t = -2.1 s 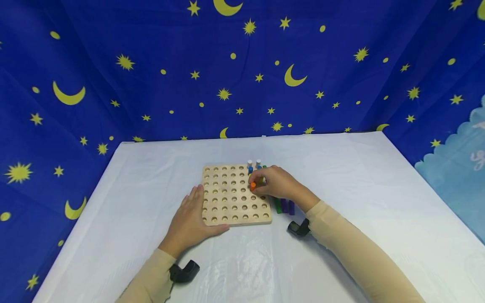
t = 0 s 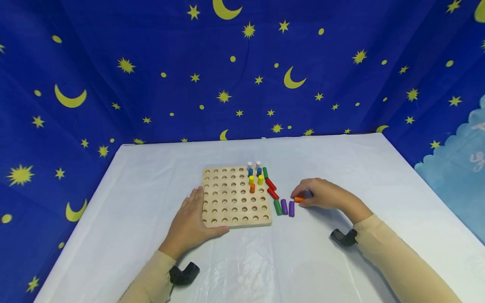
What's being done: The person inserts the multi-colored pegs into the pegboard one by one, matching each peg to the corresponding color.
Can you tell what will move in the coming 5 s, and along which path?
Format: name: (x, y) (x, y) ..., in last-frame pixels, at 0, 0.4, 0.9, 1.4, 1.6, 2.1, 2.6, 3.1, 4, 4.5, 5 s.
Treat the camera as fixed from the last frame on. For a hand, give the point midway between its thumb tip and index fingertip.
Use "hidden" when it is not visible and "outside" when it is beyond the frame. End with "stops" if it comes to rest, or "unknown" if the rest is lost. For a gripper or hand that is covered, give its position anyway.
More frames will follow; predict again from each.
orange peg: (299, 199) (297, 194) (279, 182) (266, 183) (265, 183) (263, 184) stops
right hand: (294, 203) (291, 197) (275, 188) (261, 188) (260, 188) (258, 189) (257, 188) (258, 190) (272, 207) (274, 208) (275, 209)

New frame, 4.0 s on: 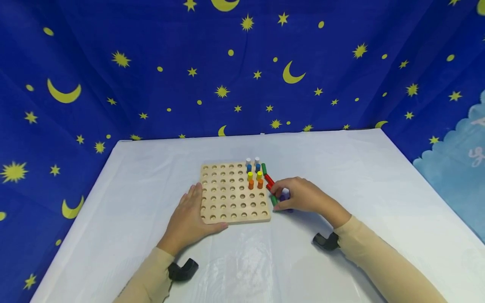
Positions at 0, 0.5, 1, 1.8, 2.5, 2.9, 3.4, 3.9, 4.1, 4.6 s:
green peg: (274, 201) (274, 202) (276, 203) (272, 193) (254, 191) stops
right hand: (270, 204) (273, 204) (274, 206) (269, 197) (251, 194) (249, 194) (249, 194) (264, 171) (265, 167) (262, 168)

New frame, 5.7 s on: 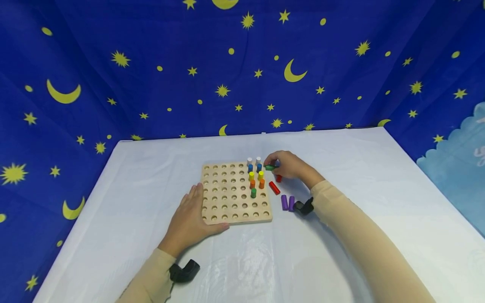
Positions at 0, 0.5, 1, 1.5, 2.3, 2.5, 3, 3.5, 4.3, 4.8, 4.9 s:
green peg: (270, 168) (271, 166) (273, 165) (270, 174) (264, 189) (264, 189) (263, 192) stops
right hand: (267, 169) (267, 169) (270, 167) (267, 177) (261, 193) (260, 194) (260, 195) (270, 183) (271, 189) stops

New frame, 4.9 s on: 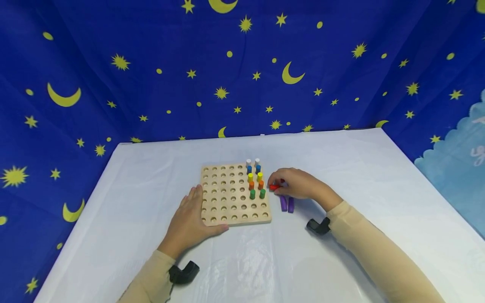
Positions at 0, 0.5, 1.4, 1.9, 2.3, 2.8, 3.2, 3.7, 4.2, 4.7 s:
red peg: (274, 188) (273, 182) (258, 198) (255, 200) stops
right hand: (270, 191) (270, 187) (254, 202) (251, 206) (251, 207) (253, 203) (269, 180) (276, 176) (276, 178) (273, 180)

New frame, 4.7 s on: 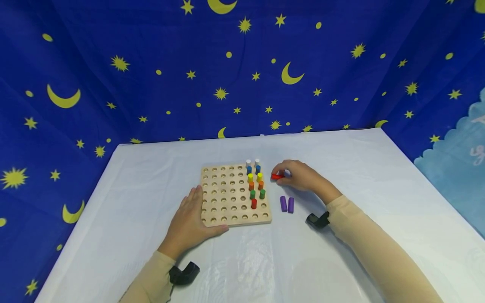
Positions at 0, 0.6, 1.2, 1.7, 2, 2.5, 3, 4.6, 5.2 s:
red peg: (277, 178) (275, 183) (265, 198) (264, 198) (264, 199) (264, 201) stops
right hand: (273, 180) (272, 188) (262, 203) (261, 205) (261, 205) (262, 207) (263, 205) (279, 207) (273, 204)

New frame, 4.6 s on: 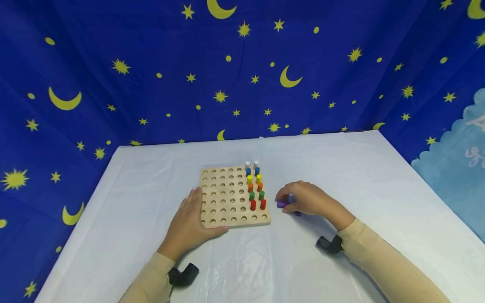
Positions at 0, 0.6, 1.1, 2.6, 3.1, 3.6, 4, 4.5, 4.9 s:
purple peg: (282, 205) (276, 200) (262, 209) (255, 216) stops
purple peg: (298, 214) (298, 214) (298, 214) (298, 214) (299, 204) (295, 205) (294, 207) (287, 206) (274, 207)
right hand: (278, 208) (272, 205) (258, 213) (275, 204) (295, 208) (292, 210) (292, 212) (283, 210) (271, 211)

